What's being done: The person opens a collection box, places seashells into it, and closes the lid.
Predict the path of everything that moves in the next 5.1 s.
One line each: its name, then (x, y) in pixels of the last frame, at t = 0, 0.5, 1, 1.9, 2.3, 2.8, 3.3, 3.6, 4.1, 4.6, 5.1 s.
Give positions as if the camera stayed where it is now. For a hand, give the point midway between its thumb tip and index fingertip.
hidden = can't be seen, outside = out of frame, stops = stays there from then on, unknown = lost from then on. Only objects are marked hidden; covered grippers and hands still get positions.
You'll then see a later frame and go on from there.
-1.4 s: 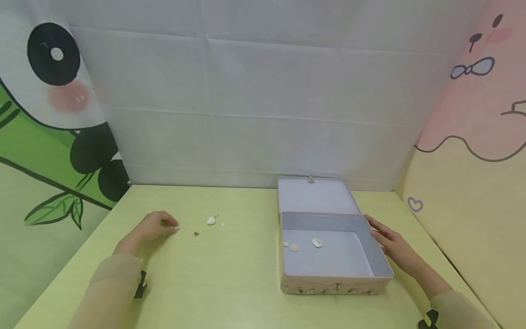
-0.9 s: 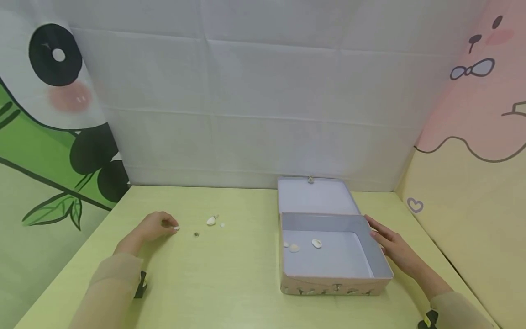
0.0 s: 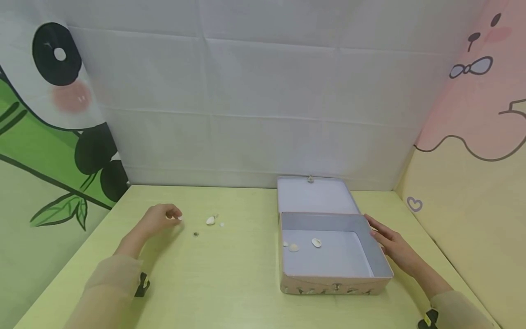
small white seashell with dark-rimmed underside: (179, 218) (188, 211) (196, 206) (219, 200) (232, 200) (250, 202) (268, 208) (277, 212) (294, 222) (298, 229) (302, 267)
left hand: (175, 218) (183, 211) (190, 206) (213, 201) (226, 201) (244, 203) (261, 208) (270, 213) (285, 222) (290, 230) (291, 231)

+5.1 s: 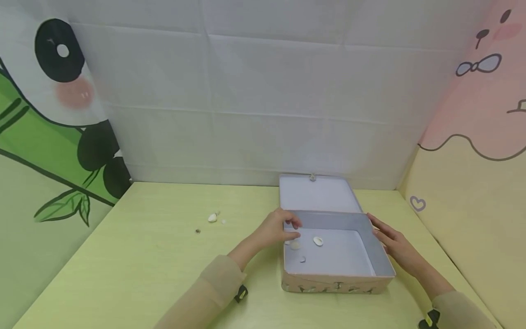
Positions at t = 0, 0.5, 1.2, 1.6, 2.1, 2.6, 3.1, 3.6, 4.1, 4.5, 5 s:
left hand: (292, 230) (287, 228) (268, 225) (252, 218) (231, 216) (212, 217) (197, 220) (193, 226) stops

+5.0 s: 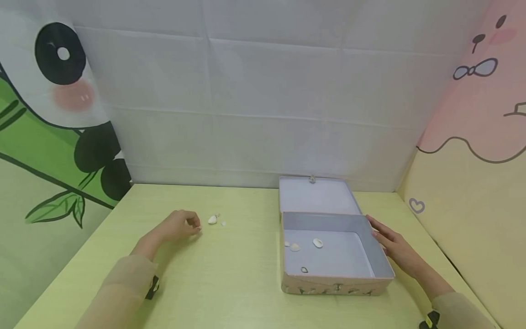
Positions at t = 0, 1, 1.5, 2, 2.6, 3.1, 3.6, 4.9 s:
small brownish seashell: (200, 228) (212, 211) (225, 204) (241, 203) (262, 203) (279, 211) (292, 222) (300, 260)
left hand: (192, 228) (206, 213) (219, 206) (234, 203) (255, 203) (272, 212) (286, 222) (291, 233)

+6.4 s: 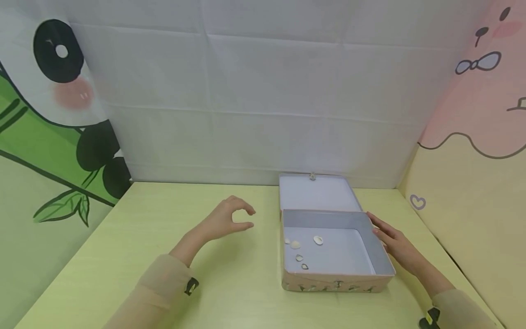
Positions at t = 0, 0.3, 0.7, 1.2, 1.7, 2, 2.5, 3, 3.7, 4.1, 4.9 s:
larger white seashell: (212, 218) (212, 218) (212, 218) (212, 218) (212, 218) (213, 218) (213, 218) (212, 217) (211, 213) (213, 208) (225, 201)
left hand: (246, 219) (236, 215) (224, 210) (213, 209) (207, 215) (207, 216) (207, 218) (206, 218) (205, 213) (208, 209) (221, 202)

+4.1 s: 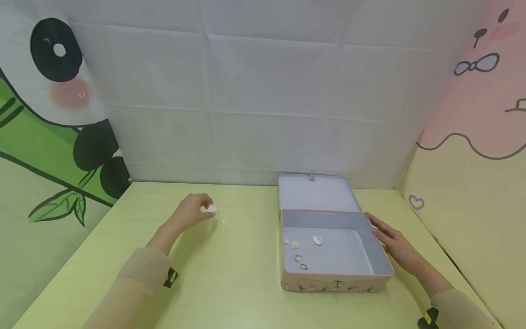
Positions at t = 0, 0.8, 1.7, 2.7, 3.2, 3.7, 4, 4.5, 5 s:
larger white seashell: (212, 208) (224, 201) (248, 199) (279, 210) (290, 219) (293, 228) (288, 245) stops
left hand: (206, 209) (219, 202) (242, 200) (273, 210) (283, 220) (286, 229) (286, 229) (282, 225) (272, 220)

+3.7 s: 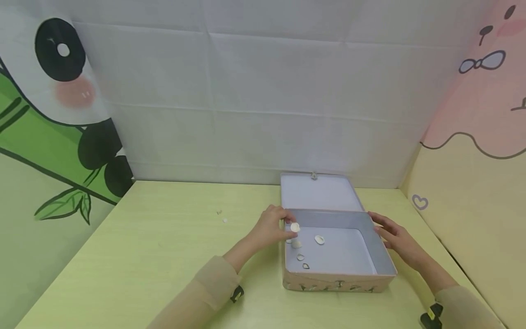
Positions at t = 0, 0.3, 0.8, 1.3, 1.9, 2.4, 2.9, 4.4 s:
larger white seashell: (295, 228) (290, 244) stops
left hand: (288, 228) (288, 229) (284, 225) (274, 219) (257, 209) (239, 203) (224, 201) (212, 208)

